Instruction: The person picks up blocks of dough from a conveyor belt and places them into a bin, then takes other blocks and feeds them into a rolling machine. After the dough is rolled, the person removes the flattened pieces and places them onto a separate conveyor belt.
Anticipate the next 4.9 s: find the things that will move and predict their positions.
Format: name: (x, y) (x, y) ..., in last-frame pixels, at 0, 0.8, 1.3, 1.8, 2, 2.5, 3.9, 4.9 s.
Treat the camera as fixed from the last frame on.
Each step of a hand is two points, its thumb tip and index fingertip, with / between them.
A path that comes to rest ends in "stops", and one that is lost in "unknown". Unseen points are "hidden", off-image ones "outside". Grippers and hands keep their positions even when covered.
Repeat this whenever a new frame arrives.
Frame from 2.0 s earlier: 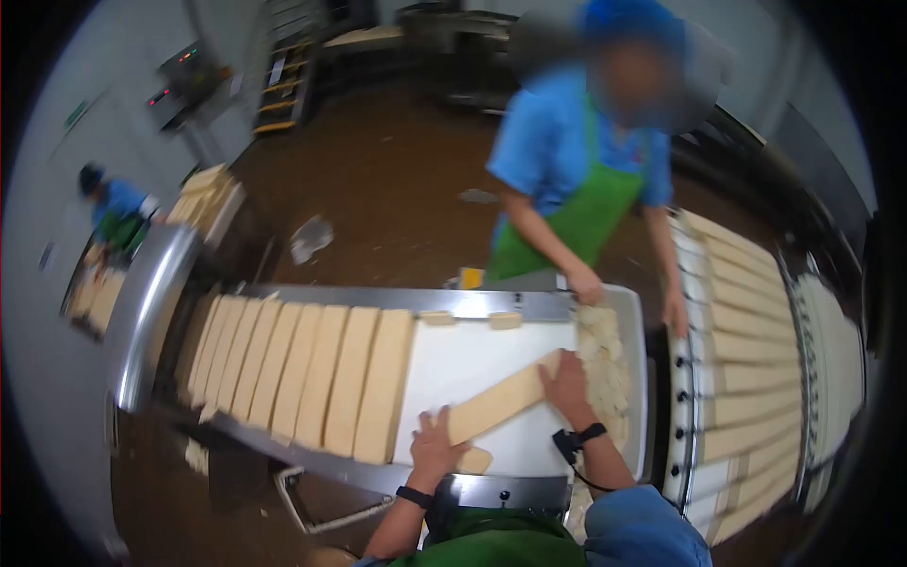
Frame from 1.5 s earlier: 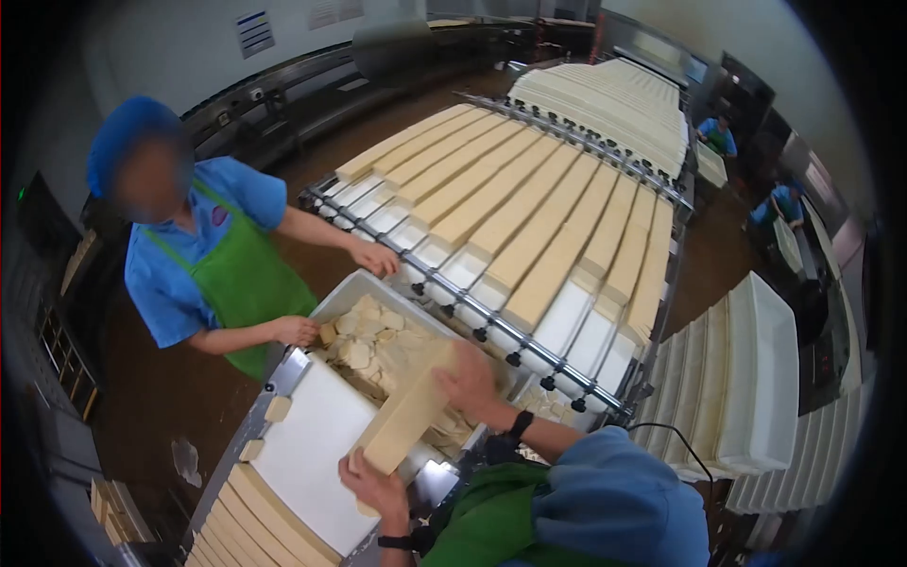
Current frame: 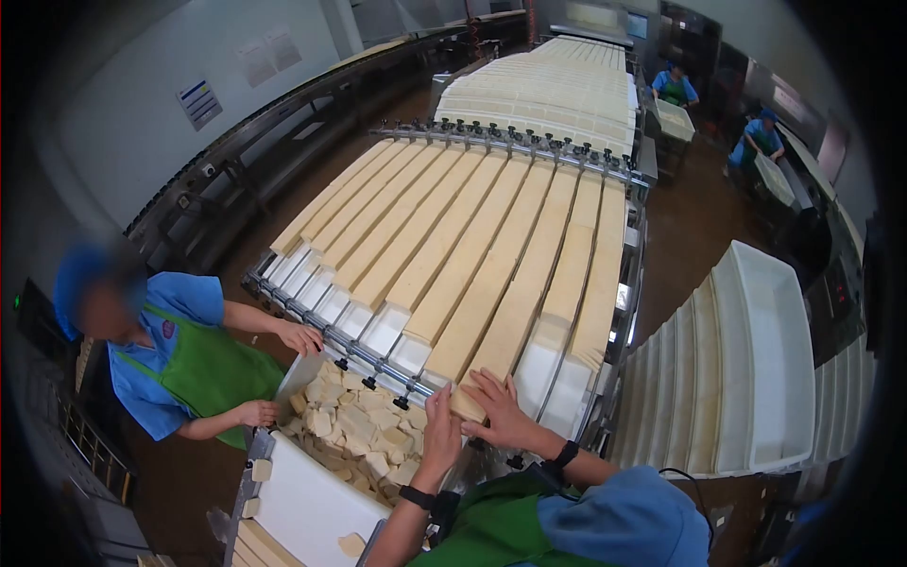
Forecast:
long pale dough block: (497, 354) (499, 351) (474, 376) (478, 367) (477, 371) (480, 368) (487, 344) (482, 351)
long pale dough block: (266, 547) (266, 547) (266, 547) (266, 547) (266, 547) (266, 547) (266, 547) (290, 537)
left hand: (453, 417)/(449, 384) (372, 479)/(363, 468) (405, 506)/(398, 499) (403, 507)/(396, 500) (403, 506)/(396, 500) (401, 506)/(395, 501) (389, 513)/(382, 506) (345, 559)/outside
right hand: (462, 427)/(464, 386) (466, 427)/(456, 416) (466, 420)/(457, 414) (467, 416)/(456, 411) (468, 415)/(456, 412) (465, 412)/(455, 411) (473, 403)/(450, 389) (260, 506)/(250, 494)

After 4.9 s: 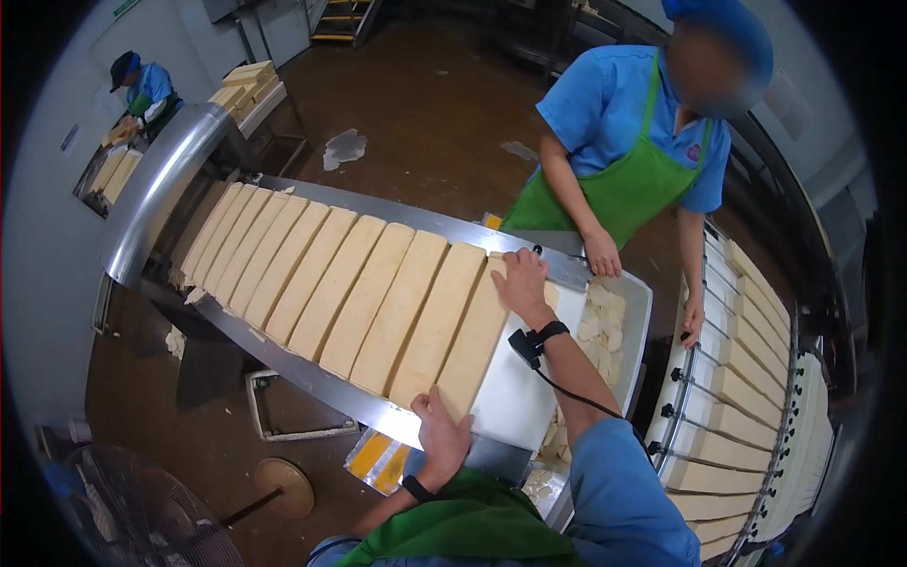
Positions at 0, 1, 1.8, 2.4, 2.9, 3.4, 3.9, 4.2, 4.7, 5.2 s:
long pale dough block: (475, 337) (630, 432) (663, 545) (677, 544) (695, 507) (678, 542) stops
long pale dough block: (401, 312) (401, 312) (401, 312) (401, 312) (401, 312) (453, 324) (458, 331) (503, 353) (525, 378) (642, 544)
left hand: (468, 418)/(433, 387) (526, 435)/(533, 403) (636, 554)/(660, 526) (635, 537)/(664, 518) (596, 443)/(607, 414) (443, 403)/(407, 378) (458, 408)/(423, 380) (471, 407)/(451, 374) (489, 415)/(487, 382) (610, 557)/(652, 530)
right hand: (493, 277)/(505, 260) (639, 413)/(659, 408) (682, 522)/(679, 530) (636, 540)/(663, 529) (637, 524)/(673, 511) (484, 300)/(496, 271) (470, 274)/(486, 257) (541, 307)/(561, 300) (596, 377)/(617, 370) (683, 563)/(683, 563)

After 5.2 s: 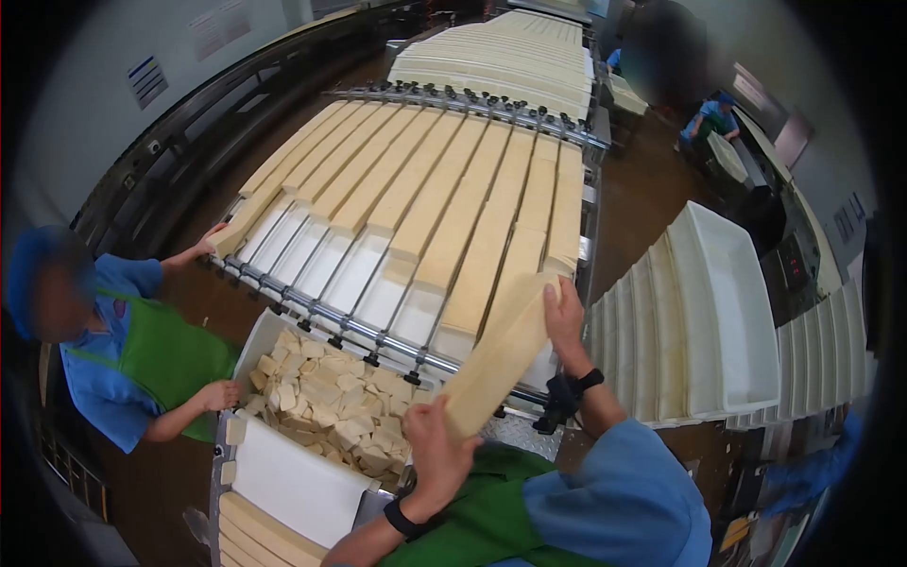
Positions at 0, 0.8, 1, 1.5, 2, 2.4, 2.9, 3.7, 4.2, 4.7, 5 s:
long pale dough block: (499, 359) (544, 350) (547, 336) (551, 329) (547, 327) (541, 324) (537, 325) (538, 312) (511, 333) (500, 294) (500, 294)
small dough offcut: hidden hidden hidden hidden (420, 409) (357, 436) hidden hidden hidden hidden hidden
left hand: (477, 441)/(443, 397) (532, 420)/(512, 396) (529, 395)/(505, 376) (521, 403)/(512, 358) (416, 417)/(395, 384) (370, 442)/(346, 428) (403, 457)/(398, 443) (407, 457)/(400, 444) (341, 508)/(321, 504) (333, 542)/(313, 562) (333, 536)/(312, 557)
right hand: (546, 286)/(551, 277) (543, 285)/(561, 273) (553, 283)/(566, 271) (534, 400)/(530, 358) (535, 402)/(522, 397) (536, 395)/(522, 393) (534, 393)/(520, 393) (532, 387)/(512, 374) (494, 408)/(465, 376) (246, 500)/(228, 489) (239, 498)/(227, 485)

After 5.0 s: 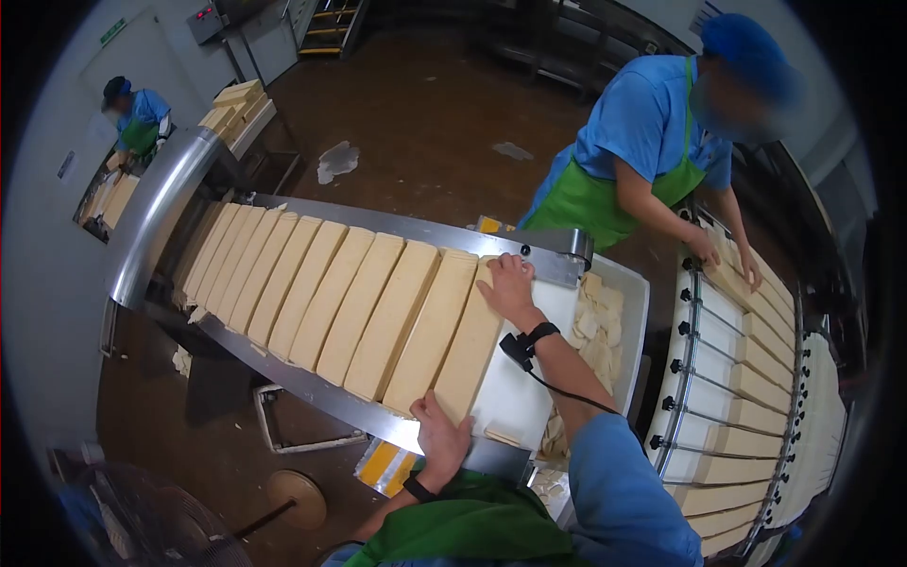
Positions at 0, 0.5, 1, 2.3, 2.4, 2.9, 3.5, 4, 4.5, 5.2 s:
long pale dough block: (471, 340) (521, 359) (666, 402) (737, 407) (737, 408) (727, 404) stops
long pale dough block: hidden hidden (445, 339) (445, 339) (445, 339) (445, 339) (438, 333) (463, 354) (532, 376) (719, 438)
small dough offcut: hidden hidden hidden (677, 383) (655, 378) hidden hidden hidden hidden hidden
left hand: (470, 420)/(431, 393) (486, 416)/(460, 380) (588, 412)/(605, 383) (670, 384)/(681, 362) (647, 382)/(655, 358) (528, 401)/(541, 372) (441, 408)/(402, 385) (456, 407)/(423, 378) (475, 416)/(459, 381) (676, 447)/(702, 411)
right hand: (480, 285)/(491, 266) (545, 313)/(562, 304) (690, 392)/(712, 387) (693, 396)/(705, 368) (692, 394)/(708, 365) (689, 394)/(701, 362) (472, 288)/(477, 265) (498, 301)/(514, 284) (565, 353)/(588, 343) (723, 421)/(726, 429)

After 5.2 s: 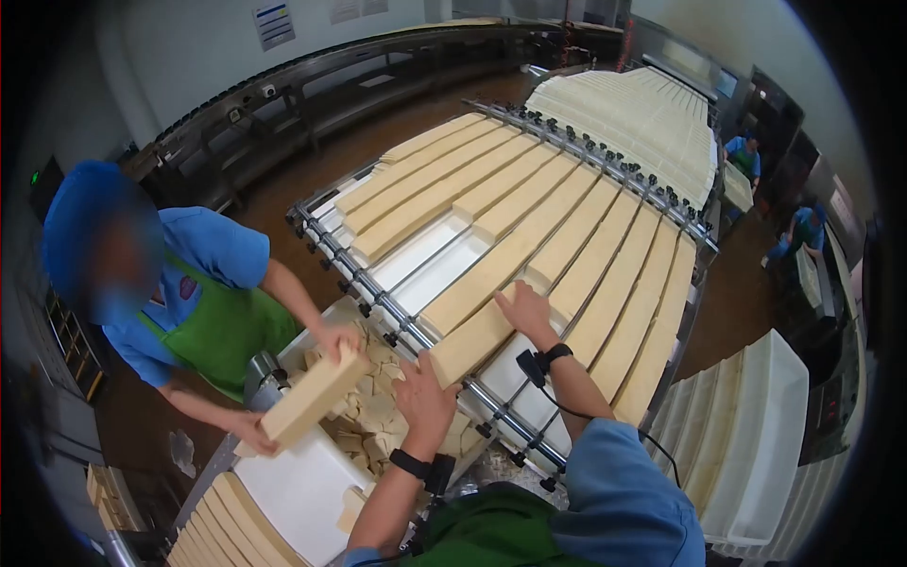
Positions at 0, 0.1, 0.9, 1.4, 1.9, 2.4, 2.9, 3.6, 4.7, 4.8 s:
long pale dough block: (476, 339) (480, 336) (495, 315) (484, 329) (490, 327) (493, 326) stops
long pale dough block: hidden hidden (251, 536) (251, 536) (251, 536) (251, 536) (251, 536) (256, 531) (299, 499) (302, 498)
left hand: (455, 393)/(427, 353) (461, 383)/(431, 344) (442, 370)/(436, 338) (384, 437)/(370, 420) (361, 525)/(350, 517) (408, 525)/(390, 503) (399, 531)/(379, 511) (312, 562)/outside (326, 541)/(288, 534) (325, 542)/(292, 535)
right hand: (495, 294)/(516, 284) (491, 296)/(517, 287) (454, 366)/(460, 328) (451, 370)/(444, 359) (451, 367)/(442, 359) (451, 364)/(442, 361) (454, 362)/(447, 357) (313, 457)/(295, 438) (289, 454)/(297, 429) (297, 461)/(305, 437)

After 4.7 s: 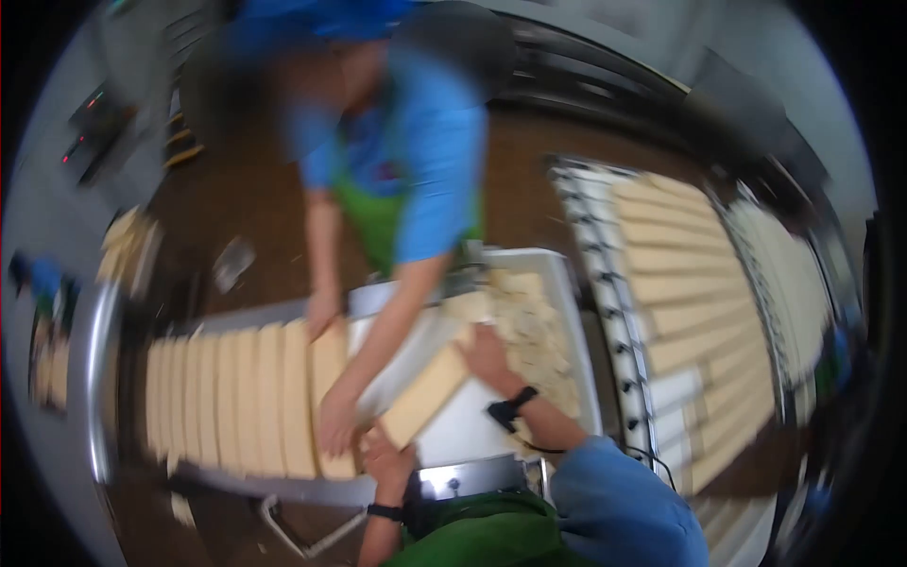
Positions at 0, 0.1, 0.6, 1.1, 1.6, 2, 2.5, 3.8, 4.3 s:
long pale dough block: (428, 393) (436, 394) (648, 390) (692, 385) (704, 384) (696, 382) (694, 383) (699, 381) (693, 384)
long pale dough block: (298, 400) (298, 400) (298, 400) (298, 400) (298, 400) (298, 400) (298, 400) (298, 400) (355, 391)
left hand: (412, 448)/(377, 419) (411, 449)/(382, 424) (583, 422)/(591, 384) (673, 394)/(681, 363) (654, 393)/(673, 367) (601, 389)/(597, 365) (525, 440)/(530, 423) (488, 457)/(488, 436) (375, 462)/(334, 458)
right hand: (455, 345)/(476, 328) (461, 357)/(482, 340) (682, 371)/(695, 365) (691, 373)/(707, 370) (659, 398)/(679, 377) (654, 399)/(658, 390) (655, 397)/(656, 388) (644, 399)/(659, 369) (412, 383)/(408, 354)

